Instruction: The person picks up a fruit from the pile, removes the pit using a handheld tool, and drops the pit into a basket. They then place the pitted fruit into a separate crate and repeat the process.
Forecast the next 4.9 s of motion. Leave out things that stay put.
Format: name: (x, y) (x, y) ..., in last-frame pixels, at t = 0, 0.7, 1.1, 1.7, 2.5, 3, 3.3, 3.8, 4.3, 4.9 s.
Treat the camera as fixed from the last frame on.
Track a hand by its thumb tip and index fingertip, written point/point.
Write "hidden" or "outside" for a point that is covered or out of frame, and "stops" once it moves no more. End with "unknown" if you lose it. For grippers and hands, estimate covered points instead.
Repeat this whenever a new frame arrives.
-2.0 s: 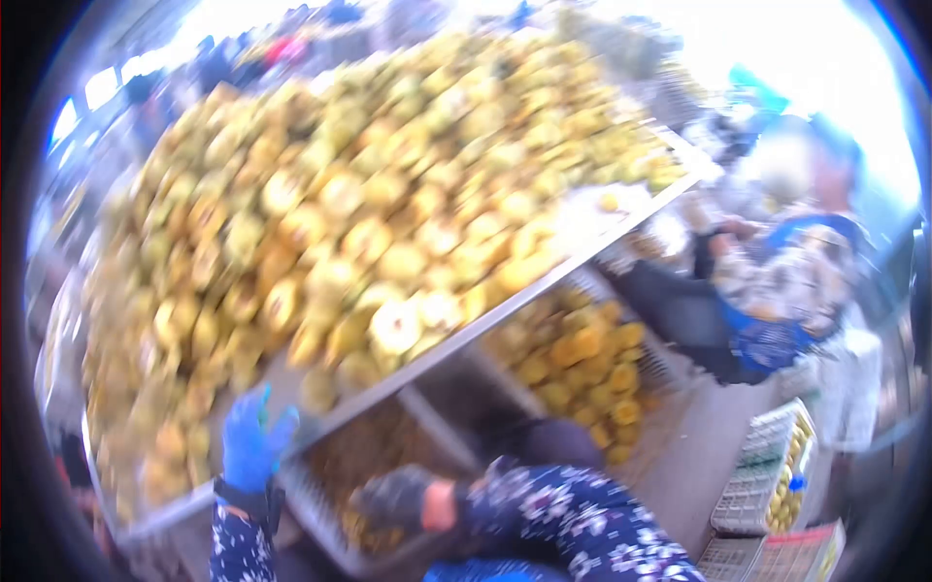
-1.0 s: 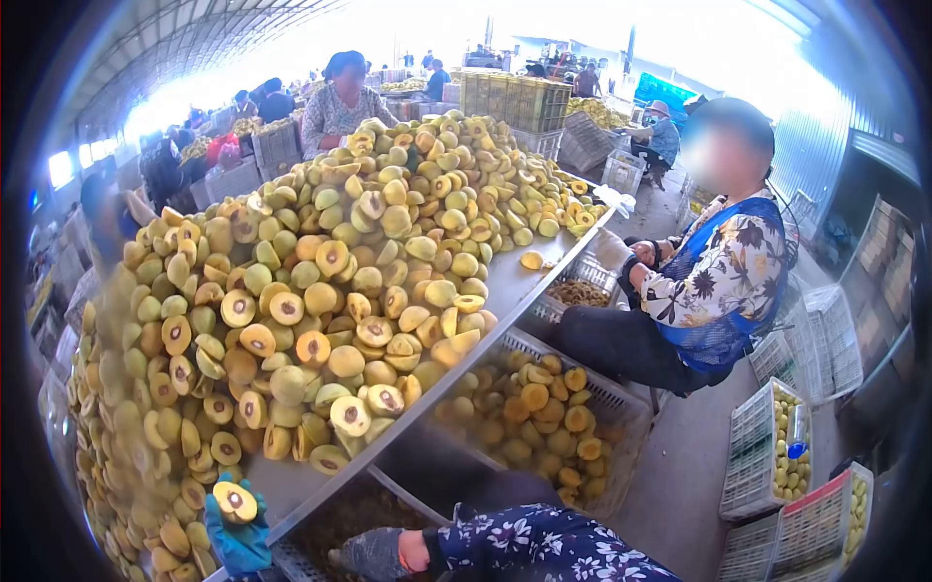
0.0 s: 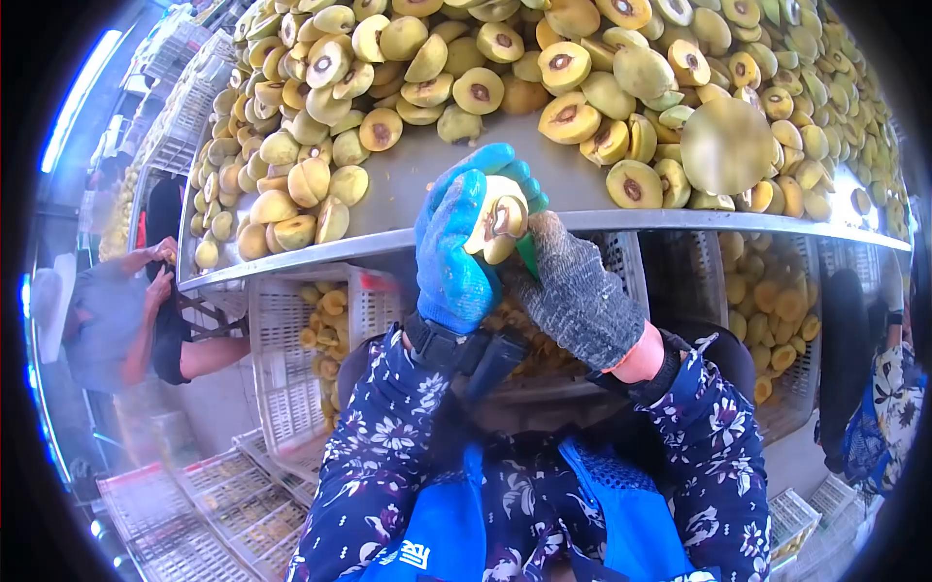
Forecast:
green-handled pitting tool: (526, 247) (526, 288) (538, 309) (541, 322) (548, 289) (545, 310) (543, 320) (549, 292) (556, 250) (520, 244)
yellow peach half: (498, 217) (520, 243) (542, 261) (541, 267) (543, 255) hidden hidden hidden hidden hidden
yellow peach half: (478, 90) (478, 90) (478, 90) (478, 90) (478, 90) (478, 90) (478, 90) (476, 122) (473, 169) (495, 216)
left hand: (469, 181)/(499, 156) (495, 201)/(527, 186) (538, 223)/(555, 218) (565, 249)/(576, 246) (547, 210)/(568, 209) (324, 278)/(313, 253) (462, 104)/(452, 60) (494, 110)/(503, 85) (462, 143)/(495, 141) (489, 179)/(495, 161)
right hand: (512, 270)/(520, 226) (510, 317)/(514, 263) (518, 342)/(516, 271) (521, 360)/(517, 323) (563, 309)/(556, 279) (573, 326)/(567, 317) (564, 321)/(563, 316) (550, 320)/(540, 290) (527, 278)/(543, 227) (508, 271)/(520, 231)

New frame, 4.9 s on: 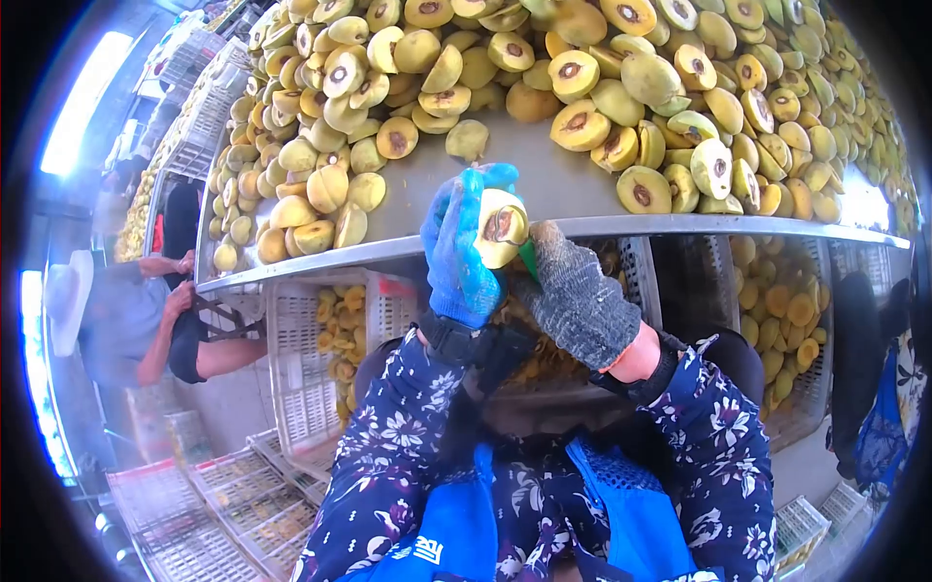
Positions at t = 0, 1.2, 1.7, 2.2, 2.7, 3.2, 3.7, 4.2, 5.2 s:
green-handled pitting tool: (526, 253) (525, 291) (527, 292) (535, 303) (532, 314) (538, 340) (537, 334) (537, 330) (590, 225)
yellow peach half: (499, 227) (520, 249) (536, 246) (541, 256) (531, 267) (535, 291) (405, 274) hidden hidden
yellow peach half: hidden hidden hidden hidden hidden hidden hidden (427, 54) (552, 254)
left hand: (492, 193)/(500, 175) (493, 220)/(507, 203) (511, 226)/(524, 211) (526, 227)/(543, 228) (536, 236)/(551, 232) (538, 241)/(566, 249) (399, 258)/(408, 237) (465, 85)/(433, 52) (529, 267)/(539, 207)
right hand: (514, 279)/(526, 241) (501, 320)/(515, 275) (503, 318)/(505, 276) (514, 341)/(507, 267) (506, 348)/(507, 321) (534, 391)/(512, 375) (577, 335)/(571, 323) (545, 339)/(547, 312) (570, 210)/(546, 218)

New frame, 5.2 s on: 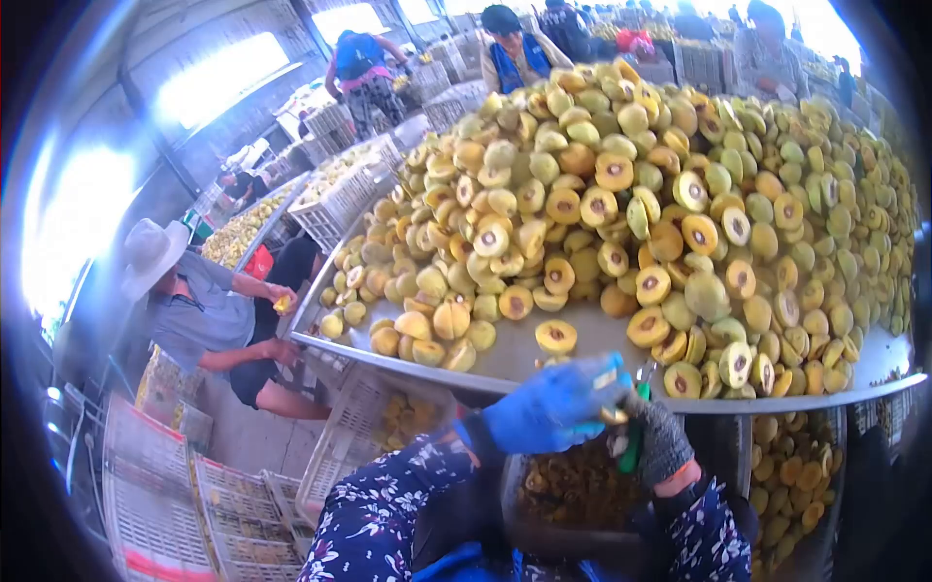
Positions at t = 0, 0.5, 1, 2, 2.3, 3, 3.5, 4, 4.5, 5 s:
green-handled pitting tool: (639, 400) (623, 378) (591, 411) (586, 425) (586, 433) (585, 448) (584, 454) (592, 460) stops
yellow peach half: (612, 413) (573, 377) (579, 388) (590, 396) (592, 404) (598, 411) (591, 413) (596, 427) (539, 395) hidden
left hand: (595, 420)/(612, 383) (553, 345)/(582, 338) (572, 362)/(587, 354) (580, 370)/(597, 363) (584, 374)/(603, 374) (601, 393)/(615, 387) (608, 408)/(616, 401) (612, 411)/(623, 411) (536, 372)/(554, 365) (547, 335)/(557, 306)
right hand: (629, 389)/(612, 391) (591, 392)/(614, 371) (582, 420)/(594, 402) (573, 434)/(587, 413) (570, 444)/(584, 421) (568, 457)/(584, 428) (562, 472)/(573, 436) (577, 483)/(571, 484) (599, 484)/(595, 478) (581, 480)/(586, 455)

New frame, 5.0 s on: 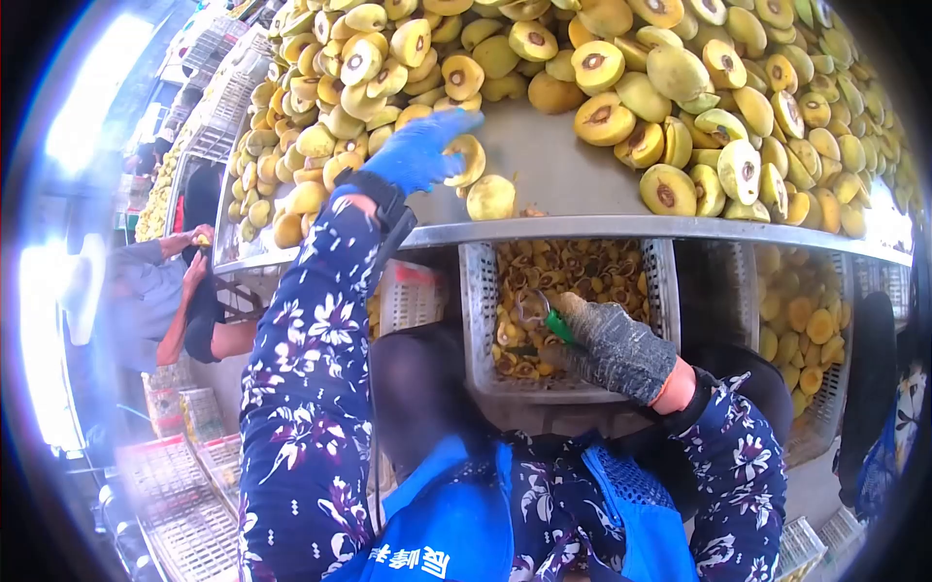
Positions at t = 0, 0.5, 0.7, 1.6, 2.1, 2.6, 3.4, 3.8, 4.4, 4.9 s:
green-handled pitting tool: (555, 322) (605, 216) (600, 210) (542, 268) (536, 299) (541, 291) (544, 306) (549, 321) (556, 355) (559, 323)
yellow peach half: (465, 159) (481, 191) (540, 235) (510, 240) (517, 261) (527, 242) (546, 255) (546, 266) (548, 287) (554, 253)
left hand: (460, 154)/(467, 113) (484, 194)/(493, 165) (543, 218)/(550, 185) (482, 191)/(525, 188) (518, 226)/(543, 229) (516, 205)/(533, 174) (542, 209)/(562, 198) (553, 238)/(574, 218) (560, 262)/(603, 257) (539, 200)/(587, 209)
right hand: (552, 349)/(552, 311) (562, 248)/(580, 232) (556, 230)/(569, 215) (538, 295)/(544, 248) (526, 321)/(537, 285) (514, 320)/(531, 270) (525, 337)/(537, 281) (525, 357)/(526, 301) (535, 407)/(525, 388) (547, 350)/(554, 307)

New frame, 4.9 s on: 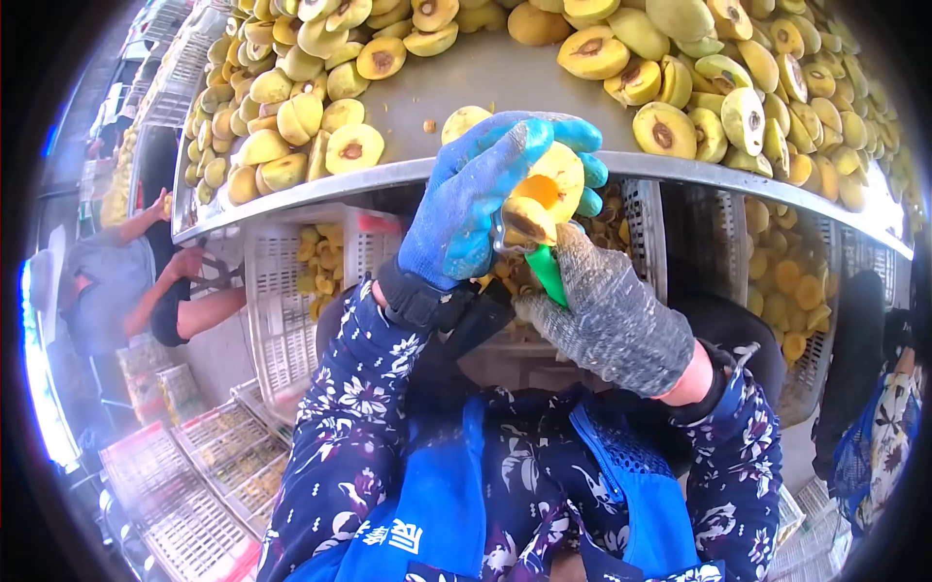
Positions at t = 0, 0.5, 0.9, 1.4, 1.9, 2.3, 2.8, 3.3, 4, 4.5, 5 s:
green-handled pitting tool: (545, 271) (531, 254) (564, 280) (548, 267) (553, 198) (529, 199) (526, 233) (538, 274) (538, 277) (538, 278) (549, 203)
yellow peach half: (542, 186) (495, 209) (287, 248) hidden hidden hidden hidden hidden hidden hidden hidden
greenish-yellow peach half: (466, 124) (466, 124) (466, 124) (490, 118) (484, 128) (500, 155) (508, 182) (524, 210) (319, 218) hidden hidden
yellow peach half: (354, 148) (354, 148) (354, 148) (354, 148) (354, 148) (354, 148) (354, 148) (354, 148) (354, 148) (368, 144) (453, 112)
left hand: (525, 118)/(580, 138) (449, 141)/(510, 146) (302, 224)/(287, 191) (504, 137)/(477, 105) (448, 87)/(513, 79) (481, 102)/(526, 104) (484, 110)/(533, 128) (538, 137)/(573, 188) (310, 180)/(326, 165) (359, 146)/(377, 115) (448, 97)/(459, 76)
right hand: (530, 302)/(538, 252) (566, 273)/(556, 244) (588, 285)/(582, 275) (577, 285)/(567, 250) (526, 234)/(553, 177) (514, 231)/(528, 182) (508, 267)/(523, 211) (517, 317)/(513, 281) (585, 293)/(577, 285) (556, 298)/(544, 264) (507, 247)/(540, 184)

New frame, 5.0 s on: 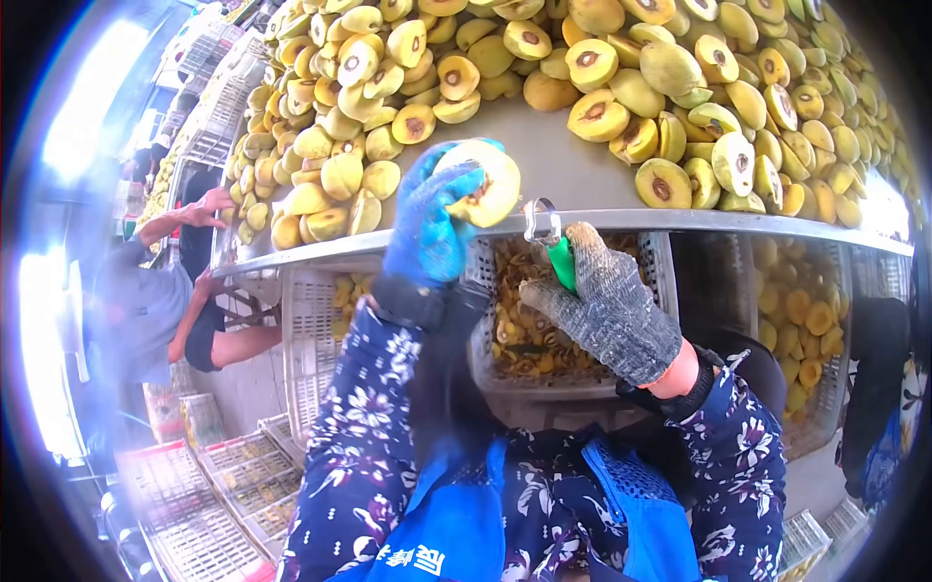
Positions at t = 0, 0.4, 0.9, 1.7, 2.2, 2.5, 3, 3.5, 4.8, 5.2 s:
green-handled pitting tool: (559, 259) (559, 254) (539, 267) (549, 302) (565, 324) (560, 328) (566, 343) (582, 334) (553, 235) (545, 243)
yellow peach half: (479, 183) (513, 212) (522, 230) (549, 252) (543, 257) (558, 258) (396, 187) hidden hidden hidden
yellow peach half: (590, 63) (590, 63) (590, 63) (590, 63) (590, 63) (590, 63) (590, 63) (590, 63) (519, 200) (525, 210)
left hand: (475, 172)/(484, 152) (484, 157)/(531, 155) (496, 181)/(533, 178) (537, 204)/(564, 208) (570, 240)/(590, 234) (520, 194)/(579, 209) (412, 205)/(410, 170) (585, 64)/(577, 24) (491, 169)/(518, 159) (498, 171)/(533, 159)
right hand: (526, 297)/(551, 243) (534, 277)/(554, 243) (526, 286)/(537, 253) (531, 337)/(537, 282) (549, 371)/(540, 361) (552, 363)/(545, 329) (594, 344)/(587, 338) (600, 335)/(592, 323) (542, 258)/(557, 222) (540, 264)/(547, 224)

